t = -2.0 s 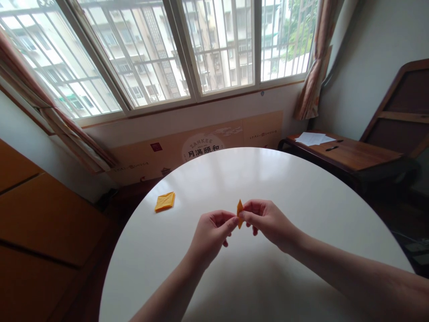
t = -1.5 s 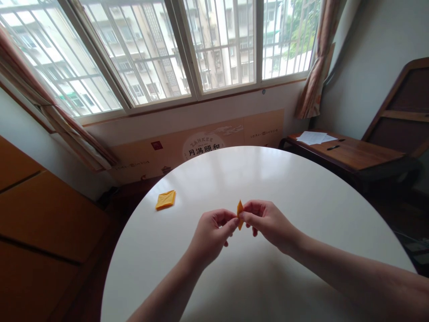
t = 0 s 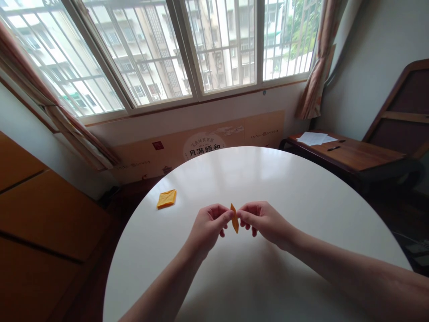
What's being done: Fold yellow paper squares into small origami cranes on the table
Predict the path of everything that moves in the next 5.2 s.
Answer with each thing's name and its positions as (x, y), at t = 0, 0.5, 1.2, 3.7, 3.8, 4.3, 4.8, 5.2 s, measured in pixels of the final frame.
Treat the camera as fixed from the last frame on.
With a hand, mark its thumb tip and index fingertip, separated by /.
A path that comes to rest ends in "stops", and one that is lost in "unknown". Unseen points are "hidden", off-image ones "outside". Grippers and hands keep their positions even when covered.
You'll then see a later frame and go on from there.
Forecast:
partly folded yellow origami crane: (235, 218) (235, 217) (246, 205) (239, 202) (239, 202) (236, 199) (233, 203) (232, 202)
left hand: (236, 211)/(233, 220) (236, 211)/(234, 219) (233, 210)/(235, 214) (245, 249)/(242, 260) (233, 198)/(229, 209) (231, 200)/(233, 199) (230, 203)/(232, 202) (230, 203)/(231, 205)
right hand: (236, 215)/(236, 224) (234, 217)/(236, 222) (248, 206)/(247, 209) (236, 203)/(237, 203) (237, 203)/(238, 205) (235, 200)/(235, 204) (234, 205)/(233, 208) (231, 204)/(232, 208)

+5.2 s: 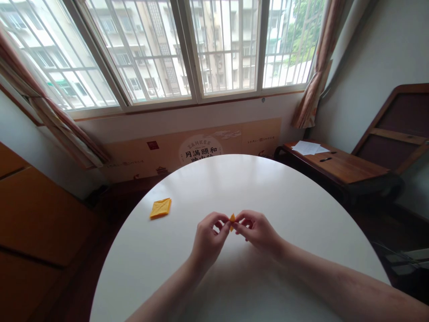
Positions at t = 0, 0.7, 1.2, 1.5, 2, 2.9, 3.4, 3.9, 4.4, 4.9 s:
left hand: (229, 223)/(230, 224) (235, 225)/(234, 227) (235, 225)/(234, 229) (237, 225)/(235, 231) (239, 223)/(239, 232) (233, 220)/(234, 226) (233, 225)/(236, 228) (234, 226)/(237, 231) (236, 227)/(236, 229) (236, 225)/(236, 227)
right hand: (231, 225)/(231, 228) (235, 219)/(235, 227) (236, 227)/(230, 215) (235, 227)/(229, 214) (238, 226)/(231, 212) (236, 229)/(236, 225) (236, 227)/(235, 229) (234, 229)/(233, 221) (233, 226)/(234, 229) (234, 225)/(233, 230)

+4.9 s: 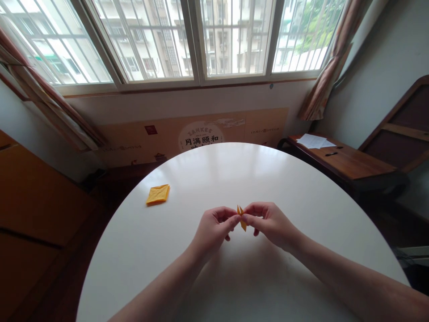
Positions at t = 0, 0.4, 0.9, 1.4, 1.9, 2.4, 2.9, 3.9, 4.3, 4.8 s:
partly folded yellow origami crane: (242, 218) (240, 219) (241, 224) (242, 224) (242, 229) (241, 226) (242, 233) (244, 217) (243, 218) (239, 216)
left hand: (243, 217)/(241, 219) (243, 215)/(240, 219) (242, 217)/(242, 223) (238, 212)/(238, 217) (241, 218)/(241, 225) (243, 220)/(243, 222) (238, 219)/(236, 227) (240, 224)/(246, 221) (241, 224)/(246, 225) (241, 218)/(239, 220)
right hand: (240, 217)/(238, 222) (238, 220)/(238, 226) (238, 223)/(242, 233) (238, 225)/(243, 234) (237, 225)/(242, 236) (235, 227)/(241, 237) (237, 228)/(243, 240) (243, 213)/(246, 224) (243, 215)/(245, 224) (241, 216)/(241, 222)

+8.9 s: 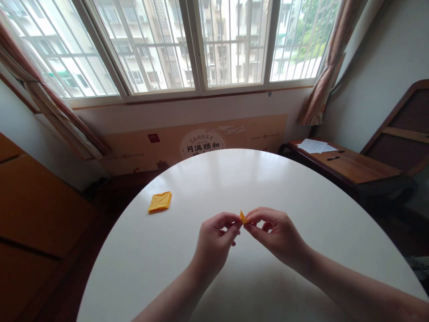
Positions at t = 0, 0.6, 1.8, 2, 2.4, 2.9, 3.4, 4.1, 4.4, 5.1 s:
partly folded yellow origami crane: (243, 218) (244, 220) (237, 215) (240, 217) (247, 221) (242, 218) (240, 234) (245, 220) stops
left hand: (242, 223)/(244, 224) (241, 224)/(243, 225) (239, 214)/(234, 218) (241, 216)/(238, 220) (243, 223)/(243, 218) (242, 218)/(243, 221) (241, 234)/(239, 238) (245, 229)/(246, 230) (244, 228)/(245, 234) (247, 224)/(239, 224)
right hand: (245, 225)/(244, 227) (245, 226)/(247, 230) (247, 216)/(248, 219) (244, 215)/(243, 231) (244, 220)/(245, 227) (240, 226)/(241, 229) (245, 239)/(238, 240) (248, 227)/(243, 228) (247, 231)/(243, 230) (245, 225)/(243, 228)

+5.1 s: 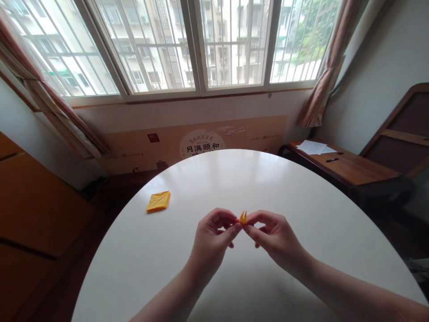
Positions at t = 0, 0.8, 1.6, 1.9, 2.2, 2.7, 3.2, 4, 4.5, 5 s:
left hand: (245, 224)/(237, 224) (242, 221)/(236, 220) (241, 219)/(240, 219) (240, 225)/(241, 224) (240, 222)/(240, 223) (240, 222)/(240, 222) (243, 221)/(240, 220) (242, 221)/(243, 223) (240, 226)/(243, 225) (242, 228)/(243, 230)

